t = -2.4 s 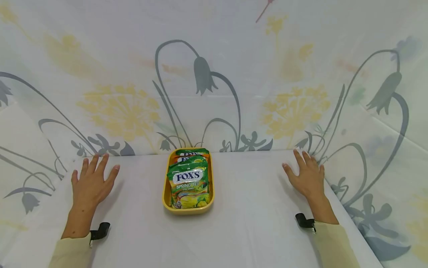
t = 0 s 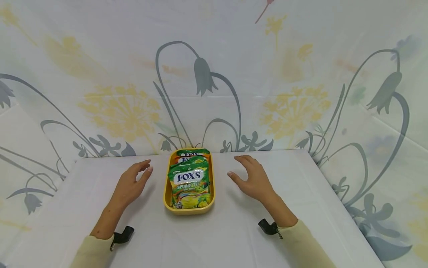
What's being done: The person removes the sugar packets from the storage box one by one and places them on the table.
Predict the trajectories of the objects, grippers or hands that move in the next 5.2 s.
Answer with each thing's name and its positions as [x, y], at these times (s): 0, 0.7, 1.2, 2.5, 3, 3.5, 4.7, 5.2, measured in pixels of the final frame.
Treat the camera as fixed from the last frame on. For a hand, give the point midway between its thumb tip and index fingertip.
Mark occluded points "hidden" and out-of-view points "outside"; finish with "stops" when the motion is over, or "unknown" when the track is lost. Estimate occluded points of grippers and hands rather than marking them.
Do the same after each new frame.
green Fox's candy packet: [190, 186] [190, 186] [190, 187] [185, 185] [190, 175] [202, 164] [233, 152] [233, 158]
left hand: [153, 164] [165, 169] [169, 173] stops
right hand: [233, 166] [210, 176] [202, 185] [200, 183] [205, 174] [217, 164] [245, 150] [244, 156]

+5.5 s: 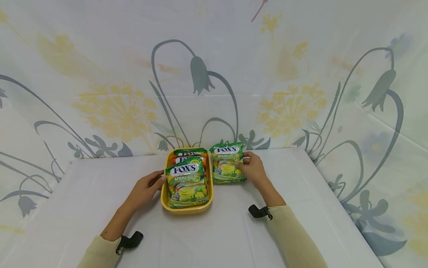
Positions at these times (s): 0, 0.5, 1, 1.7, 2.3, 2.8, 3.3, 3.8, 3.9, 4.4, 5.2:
green Fox's candy packet: [187, 183] [187, 183] [187, 183] [187, 183] [187, 183] [187, 183] [184, 186] [182, 185] [182, 185] [182, 183] [188, 175]
right hand: [239, 159] [240, 160] [240, 161] [234, 158] [212, 166] [204, 171] [202, 172] [196, 180] [195, 181] [197, 179] [202, 174]

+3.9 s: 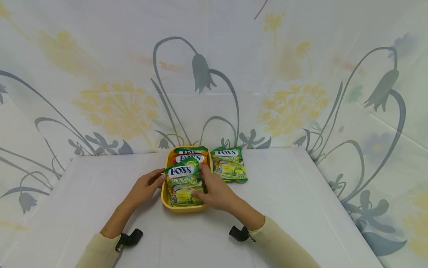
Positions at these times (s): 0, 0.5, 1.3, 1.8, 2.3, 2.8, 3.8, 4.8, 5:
green Fox's candy packet: [185, 183] [185, 182] [189, 173] [200, 165] [218, 156] [231, 153] [253, 152] [262, 160] [263, 162]
right hand: [196, 179] [198, 177] [203, 172] [215, 164] [230, 156] [243, 151] [264, 150] [275, 156] [275, 157]

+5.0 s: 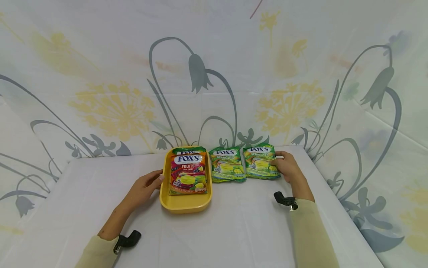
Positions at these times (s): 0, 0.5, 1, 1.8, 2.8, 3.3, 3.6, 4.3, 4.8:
right hand: [273, 156] [273, 156] [270, 151] [241, 147] [210, 162] [205, 160] [201, 161] [196, 164] [194, 168]

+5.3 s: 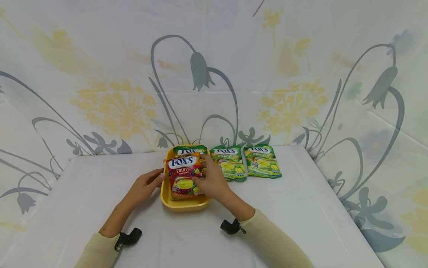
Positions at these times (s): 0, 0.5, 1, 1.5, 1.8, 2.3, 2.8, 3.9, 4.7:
red Fox's Fruits candy packet: [185, 176] [190, 171] [197, 173] [206, 176] [212, 179] [225, 183] [234, 190] [233, 198] [232, 199]
right hand: [198, 166] [203, 164] [211, 165] [220, 168] [226, 170] [240, 175] [248, 181] [246, 189] [248, 186]

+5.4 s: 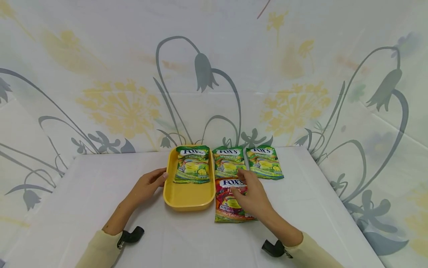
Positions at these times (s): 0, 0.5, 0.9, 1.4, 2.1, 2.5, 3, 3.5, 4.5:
right hand: [236, 179] [225, 173] [217, 167] [206, 164] [198, 163] [200, 162] [200, 161] [195, 164] [195, 164]

